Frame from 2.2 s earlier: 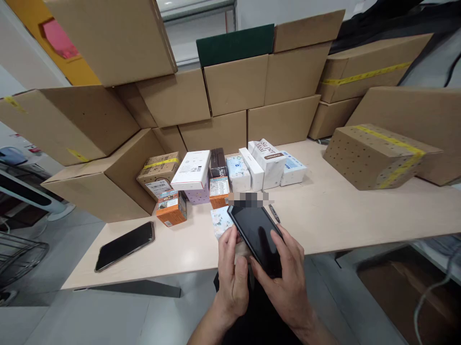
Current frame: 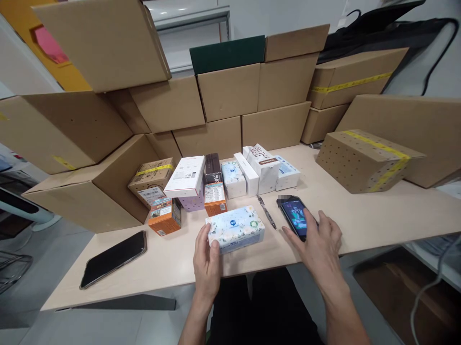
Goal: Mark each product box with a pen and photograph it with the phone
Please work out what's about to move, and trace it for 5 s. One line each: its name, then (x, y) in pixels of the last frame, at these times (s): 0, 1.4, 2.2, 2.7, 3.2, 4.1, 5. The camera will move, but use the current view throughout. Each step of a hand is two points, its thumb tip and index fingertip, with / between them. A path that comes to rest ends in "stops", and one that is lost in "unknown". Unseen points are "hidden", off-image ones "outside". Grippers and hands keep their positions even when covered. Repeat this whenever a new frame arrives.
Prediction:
blue and white tissue pack: (235, 230) hidden hidden (331, 171) stops
blue and white tissue pack: (286, 172) (286, 172) (327, 171) (236, 233) (234, 225) (237, 233) (237, 231)
left hand: (213, 241)/(208, 225) (210, 245)/(211, 234) (209, 244)/(213, 235) (205, 243)/(208, 230) (217, 250)/(206, 233) (210, 244)/(209, 231) (222, 253)/(210, 236)

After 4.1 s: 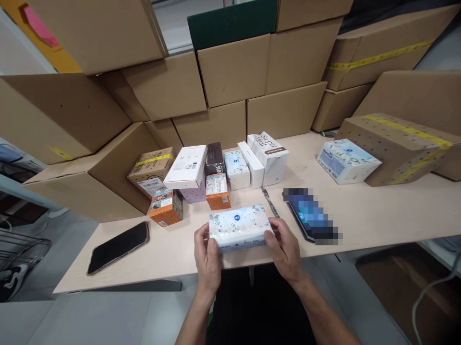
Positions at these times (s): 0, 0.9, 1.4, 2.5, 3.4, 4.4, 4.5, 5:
pen: (271, 204) (271, 204) (266, 202) (269, 212) (264, 214) (263, 205) stops
left hand: (211, 238)/(209, 225) (223, 247)/(211, 229) (229, 246)/(228, 231) (239, 244)/(240, 232) (239, 244)/(240, 231) (236, 240)/(234, 230) (235, 242)/(234, 231) (237, 247)/(238, 232)
right hand: (266, 231)/(263, 224) (271, 232)/(266, 221) (267, 210)/(271, 214) (251, 212)/(250, 216) (247, 215)/(245, 220) (281, 215)/(299, 202) (290, 221)/(317, 204) (294, 226)/(317, 207)

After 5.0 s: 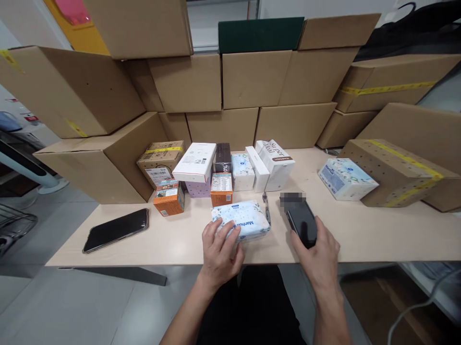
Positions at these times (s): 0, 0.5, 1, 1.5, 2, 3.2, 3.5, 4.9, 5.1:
black rugged phone: (300, 218) (251, 226) (250, 229) (250, 229) (249, 229) (262, 223) (298, 218) hidden (302, 223)
blue and white tissue pack: (241, 220) (227, 223) (225, 224) (226, 222) (226, 222) (233, 223) (240, 221) (298, 217) (330, 178)
left hand: (236, 243)/(240, 228) (235, 241)/(234, 222) (236, 241)/(232, 219) (235, 240)/(232, 219) (235, 240)/(231, 218) (234, 240)/(229, 218) (231, 234)/(218, 211) (219, 245)/(213, 210) (229, 241)/(220, 213)
right hand: (292, 231)/(315, 216) (248, 245)/(268, 222) (246, 247)/(264, 224) (246, 246)/(263, 224) (246, 245)/(261, 223) (257, 242)/(278, 220) (287, 232)/(312, 215) (307, 236)/(326, 209) (326, 194)/(363, 182)

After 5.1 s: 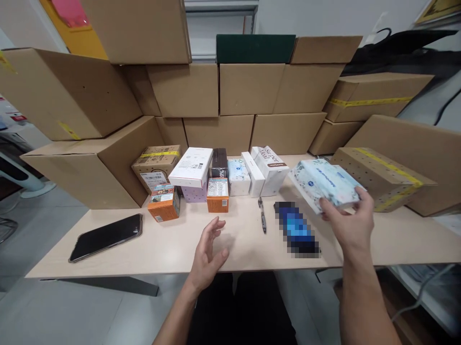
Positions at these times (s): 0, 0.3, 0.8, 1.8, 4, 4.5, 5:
blue and white tissue pack: (323, 185) (313, 183) stops
white Super Meal box: (272, 169) (272, 169) (267, 168) (223, 210) (232, 233) (227, 222) (230, 227)
left hand: (225, 248)/(216, 219) (226, 245)/(220, 221) (228, 243)/(228, 229) (209, 234)/(206, 215) (214, 257)/(212, 225) (197, 235)/(188, 210) (201, 242)/(188, 214)
right hand: (319, 200)/(354, 189) (312, 196)/(334, 185) (265, 173)/(281, 159) (253, 236)/(259, 212) unknown

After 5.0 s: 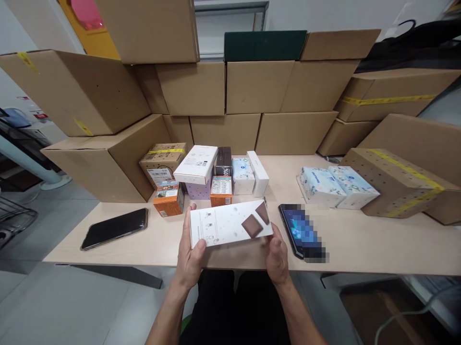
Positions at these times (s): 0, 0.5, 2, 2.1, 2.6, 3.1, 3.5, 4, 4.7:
pen: (263, 206) (263, 206) (266, 213) (269, 215) (265, 213) (269, 215) (269, 222) hidden hidden
left hand: (202, 237)/(191, 210) (211, 259)/(205, 234) (252, 250)/(250, 233) stops
right hand: (274, 235)/(260, 218) (276, 234)/(260, 222) (256, 207)/(259, 210) (259, 207)/(259, 211) (258, 207)/(257, 214) (262, 207)/(260, 211) (274, 220)/(262, 205) (270, 221)/(258, 203) (287, 240)/(308, 225)

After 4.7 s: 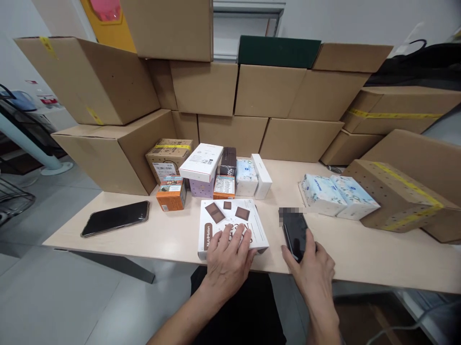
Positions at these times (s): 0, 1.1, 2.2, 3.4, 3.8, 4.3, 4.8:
black rugged phone: (296, 234) (261, 242) (261, 244) (298, 242) (302, 243) stops
white Super Meal box: (232, 226) (227, 227) (227, 227) (232, 227) (231, 227) (262, 266) (318, 178)
left hand: (252, 247)/(250, 231) (246, 248)/(243, 221) (245, 247)/(242, 221) (219, 244)/(214, 225) (206, 237)/(208, 224) (218, 266)/(218, 228) (227, 239)/(229, 226)
right hand: (285, 244)/(307, 231) (253, 257)/(281, 234) (253, 259)/(280, 236) (290, 251)/(312, 239) (264, 244)/(256, 231) (301, 259)/(305, 223) (326, 196)/(354, 183)

